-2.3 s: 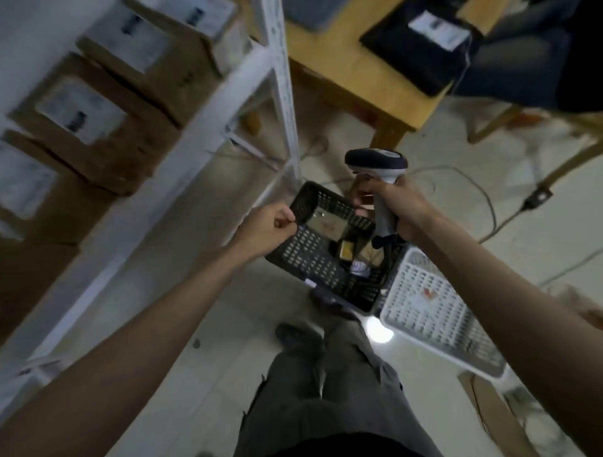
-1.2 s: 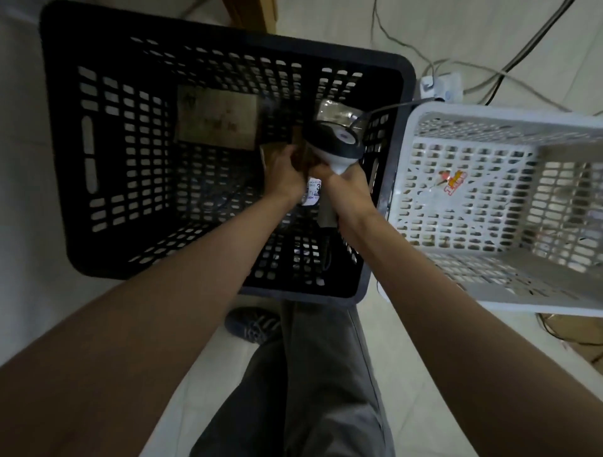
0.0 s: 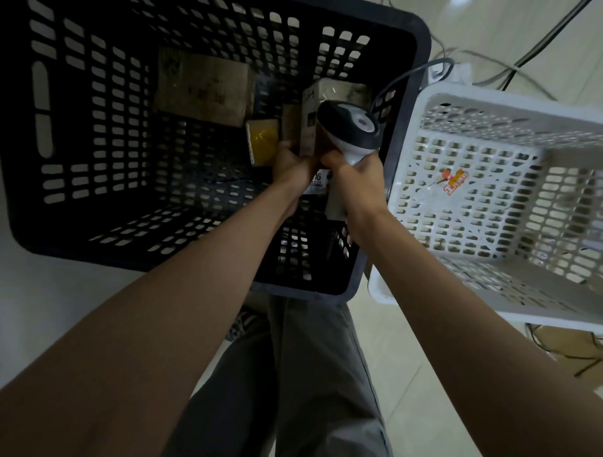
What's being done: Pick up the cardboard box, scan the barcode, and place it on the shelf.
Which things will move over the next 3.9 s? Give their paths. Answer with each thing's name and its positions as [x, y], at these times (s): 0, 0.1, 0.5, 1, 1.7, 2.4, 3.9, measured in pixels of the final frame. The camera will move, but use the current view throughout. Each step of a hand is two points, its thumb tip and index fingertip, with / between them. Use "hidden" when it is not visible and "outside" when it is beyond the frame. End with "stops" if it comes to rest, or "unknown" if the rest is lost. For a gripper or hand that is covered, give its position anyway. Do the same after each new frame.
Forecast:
handheld barcode scanner: [347, 141] [348, 144] [305, 140] hidden hidden hidden hidden
tall cardboard box with white labels: [326, 108] [321, 110] [111, 105] hidden hidden hidden hidden
left hand: [324, 156]/[309, 150] [321, 152]/[304, 149] [186, 175]/[119, 143] unknown
right hand: [328, 157]/[335, 144] [327, 160]/[337, 145] [259, 180]/[266, 140] unknown

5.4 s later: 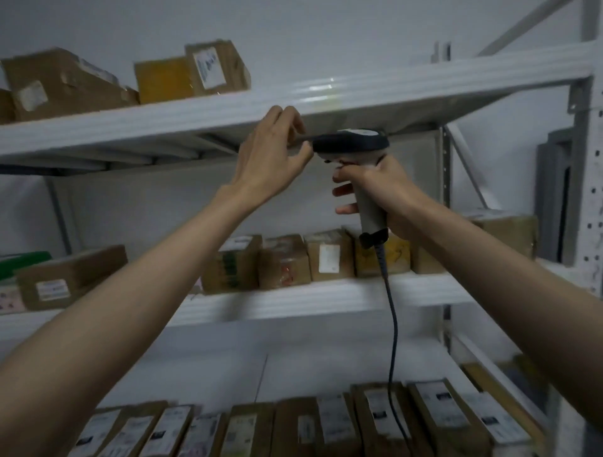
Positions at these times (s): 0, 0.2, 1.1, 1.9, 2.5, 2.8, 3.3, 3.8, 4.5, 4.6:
handheld barcode scanner: [358, 162] [415, 221] outside outside outside outside outside outside outside outside
left hand: [310, 139]/[301, 130] [358, 221]/[353, 217] outside outside outside outside outside outside outside/[427, 430] outside/[427, 426]
right hand: [337, 173]/[339, 161] [391, 235]/[393, 220] outside outside outside outside outside outside outside outside

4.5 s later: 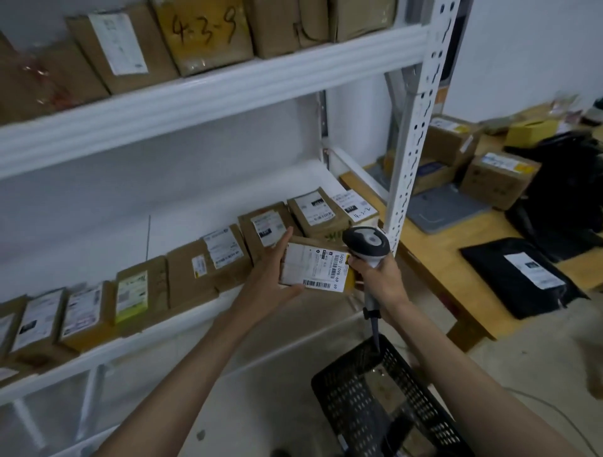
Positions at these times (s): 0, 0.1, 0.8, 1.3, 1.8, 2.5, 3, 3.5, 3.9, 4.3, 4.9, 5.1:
handheld barcode scanner: [368, 253] [367, 247] [375, 227] [331, 232] [320, 220] outside hidden hidden hidden hidden outside outside
flat cardboard box with yellow tape: [318, 266] [315, 262] [313, 228] [285, 187] [259, 179] outside hidden hidden hidden hidden hidden hidden
left hand: [308, 287]/[290, 226] [302, 289]/[289, 224] [307, 254]/[293, 209] [279, 220]/[255, 175] [261, 213]/[224, 167] [6, 63]/outside unknown
right hand: [350, 260]/[360, 247] [349, 256]/[359, 242] [357, 235]/[363, 216] [323, 250]/[321, 235] [310, 240]/[306, 219] outside unknown

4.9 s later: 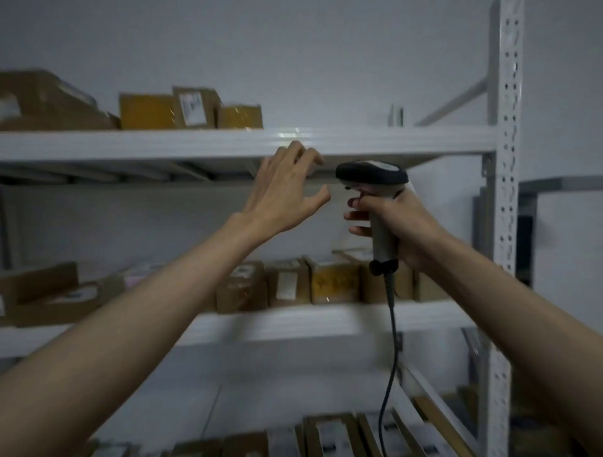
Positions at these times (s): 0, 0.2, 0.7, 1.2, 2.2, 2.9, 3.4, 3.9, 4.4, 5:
handheld barcode scanner: [375, 188] [440, 263] outside outside outside outside outside outside outside outside
left hand: [328, 186]/[320, 163] [386, 270]/[380, 254] outside outside outside outside outside outside outside outside
right hand: [353, 203]/[353, 191] [417, 278]/[411, 264] outside outside outside outside outside outside outside outside

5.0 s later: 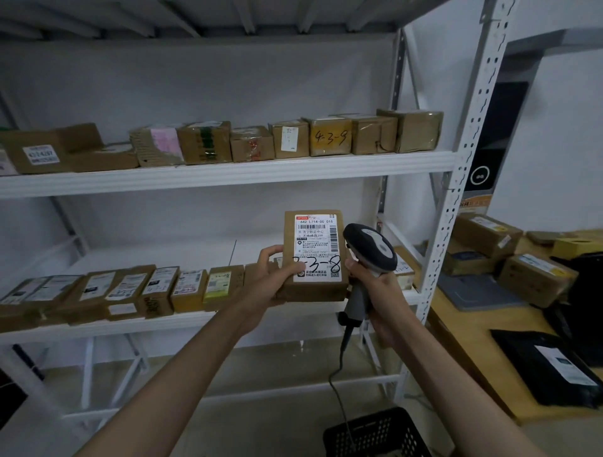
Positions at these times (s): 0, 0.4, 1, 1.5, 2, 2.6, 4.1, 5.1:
handheld barcode scanner: [367, 259] [371, 266] [341, 275] [344, 275] [361, 185] outside outside [384, 10]
cardboard box marked 3-3-8: [314, 255] [315, 253] [286, 237] [283, 230] [284, 173] outside outside outside
left hand: [304, 264]/[291, 248] [299, 256]/[285, 232] [271, 238]/[269, 196] [268, 233]/[267, 188] [262, 175]/[251, 139] outside outside outside
right hand: [345, 261]/[346, 249] [348, 273]/[353, 253] [331, 299]/[337, 275] [338, 302]/[337, 280] [340, 203]/[346, 178] [323, 0]/outside outside [362, 30]/[365, 20]

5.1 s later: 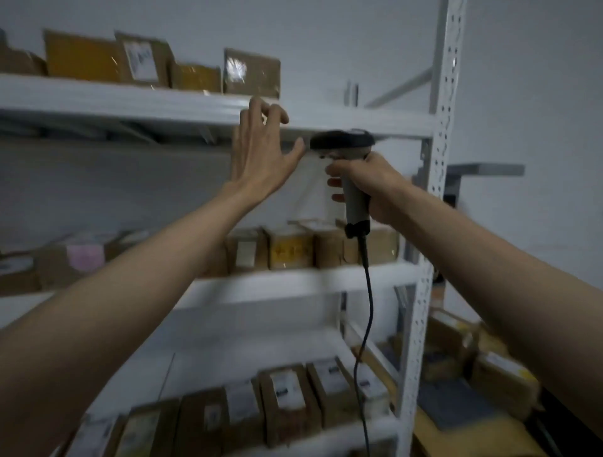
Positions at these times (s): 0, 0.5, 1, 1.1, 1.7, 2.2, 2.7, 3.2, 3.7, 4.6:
handheld barcode scanner: [346, 156] [482, 383] outside outside outside outside outside outside outside outside
left hand: [302, 140]/[284, 124] [434, 385]/[419, 367] outside outside outside outside outside outside outside outside
right hand: [326, 171]/[328, 161] [462, 401]/[457, 392] outside outside outside outside outside outside outside outside

